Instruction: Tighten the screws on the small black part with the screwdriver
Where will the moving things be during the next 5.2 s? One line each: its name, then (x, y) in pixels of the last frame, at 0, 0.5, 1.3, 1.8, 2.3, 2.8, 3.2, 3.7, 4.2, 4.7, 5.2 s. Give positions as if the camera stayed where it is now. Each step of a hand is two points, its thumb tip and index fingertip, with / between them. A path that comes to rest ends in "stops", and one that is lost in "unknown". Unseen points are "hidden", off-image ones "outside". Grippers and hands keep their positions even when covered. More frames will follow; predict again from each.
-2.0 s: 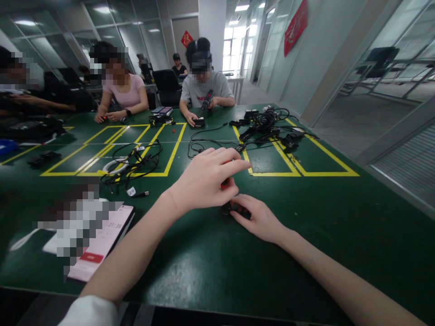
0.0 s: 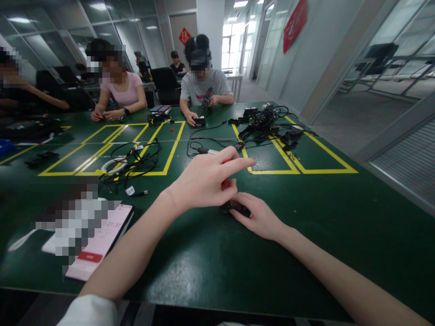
orange and black screwdriver: (225, 183) (225, 184) (227, 181) (226, 175) (227, 179) (225, 174) (225, 179) (223, 170) (223, 174) stops
left hand: (231, 179)/(252, 165) (230, 180)/(252, 168) (230, 180)/(251, 167) (243, 173)/(244, 173) (238, 162)/(236, 160) (233, 148)/(232, 163) (242, 167)/(236, 162) (232, 165)/(230, 165) (224, 171)/(239, 163) (228, 171)/(244, 165) (231, 173)/(243, 167)

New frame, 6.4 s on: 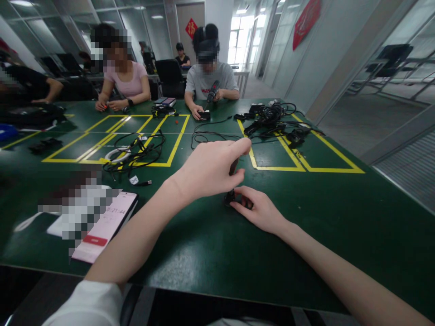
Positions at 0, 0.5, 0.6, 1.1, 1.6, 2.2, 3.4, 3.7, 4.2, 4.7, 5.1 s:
left hand: (238, 168)/(243, 161) (235, 176)/(252, 175) (236, 174)/(255, 170) (254, 168)/(251, 167) (252, 134)/(247, 161) (254, 139)/(243, 160) (242, 142)/(228, 160) (258, 141)/(238, 169) (253, 135)/(245, 172) (252, 160)/(252, 175) (252, 151)/(232, 167)

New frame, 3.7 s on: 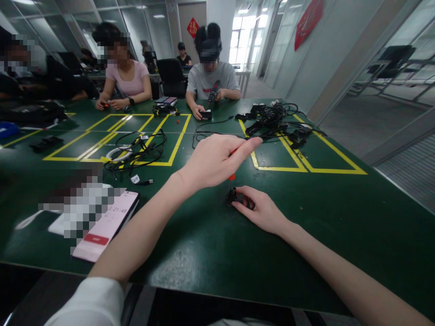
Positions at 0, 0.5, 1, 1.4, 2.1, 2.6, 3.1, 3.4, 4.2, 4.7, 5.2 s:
orange and black screwdriver: (232, 175) (234, 171) (236, 177) (233, 171) (237, 164) (236, 164) (235, 165) (234, 162) (233, 165) (236, 161) (236, 162)
left hand: (262, 141)/(240, 169) (257, 135)/(248, 171) (255, 160)/(256, 175) (255, 150)/(235, 167) (241, 163)/(247, 153) (241, 162)/(244, 157) (237, 162)/(243, 155) (241, 161)/(241, 153) (241, 162)/(244, 153) (240, 162)/(245, 164) (245, 164)/(249, 164)

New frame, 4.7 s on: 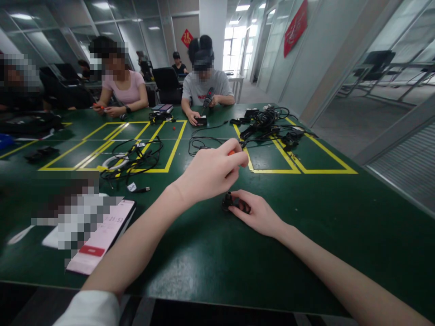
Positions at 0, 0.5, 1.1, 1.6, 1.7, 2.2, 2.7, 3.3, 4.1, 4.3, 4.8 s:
orange and black screwdriver: (230, 167) (230, 168) (232, 175) (232, 177) (232, 180) (232, 180) (231, 177) (231, 177) (233, 176) (234, 172) (231, 171)
left hand: (234, 167)/(239, 169) (238, 169)/(242, 169) (237, 172)/(247, 170) (238, 171)/(252, 166) (238, 173)/(252, 166) (236, 174)/(256, 165) (238, 171)/(254, 163) (236, 171)/(252, 164) (239, 171)/(256, 161) (238, 170)/(262, 152) (232, 171)/(257, 153)

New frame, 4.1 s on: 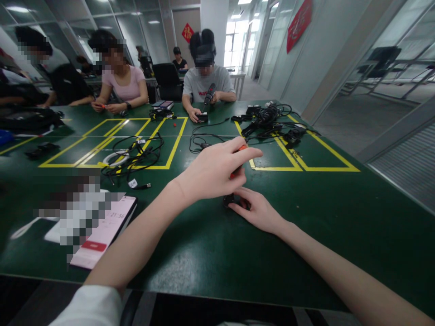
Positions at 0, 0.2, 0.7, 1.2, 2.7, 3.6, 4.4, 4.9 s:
orange and black screwdriver: (235, 172) (235, 169) (233, 168) (232, 170) (232, 173) (211, 178) (212, 203) (212, 203)
left hand: (240, 168)/(258, 158) (240, 166)/(265, 149) (233, 168)/(259, 150) (234, 166)/(253, 157) (235, 167)/(259, 154) (216, 160)/(227, 155) (232, 200)/(245, 191) (232, 201)/(238, 195)
right hand: (229, 204)/(227, 199) (230, 204)/(228, 200) (229, 204)/(227, 200) (229, 204)/(227, 200) (228, 204)/(226, 202) (228, 205)/(232, 208) (239, 206)/(239, 211) (242, 203)/(244, 210)

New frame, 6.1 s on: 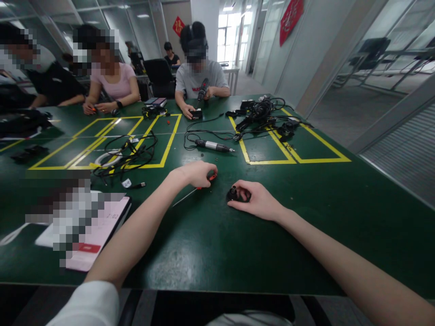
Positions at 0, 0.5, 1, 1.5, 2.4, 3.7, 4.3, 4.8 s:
orange and black screwdriver: (200, 187) (209, 162) (233, 153) (235, 157) (232, 162) (229, 159) (232, 168) (233, 166)
left hand: (206, 185)/(215, 176) (213, 162)/(222, 145) (233, 157)/(240, 127) (234, 163)/(243, 138) (233, 166)/(239, 157) (235, 161)/(234, 156) (240, 149)/(249, 155) (245, 136)/(239, 160)

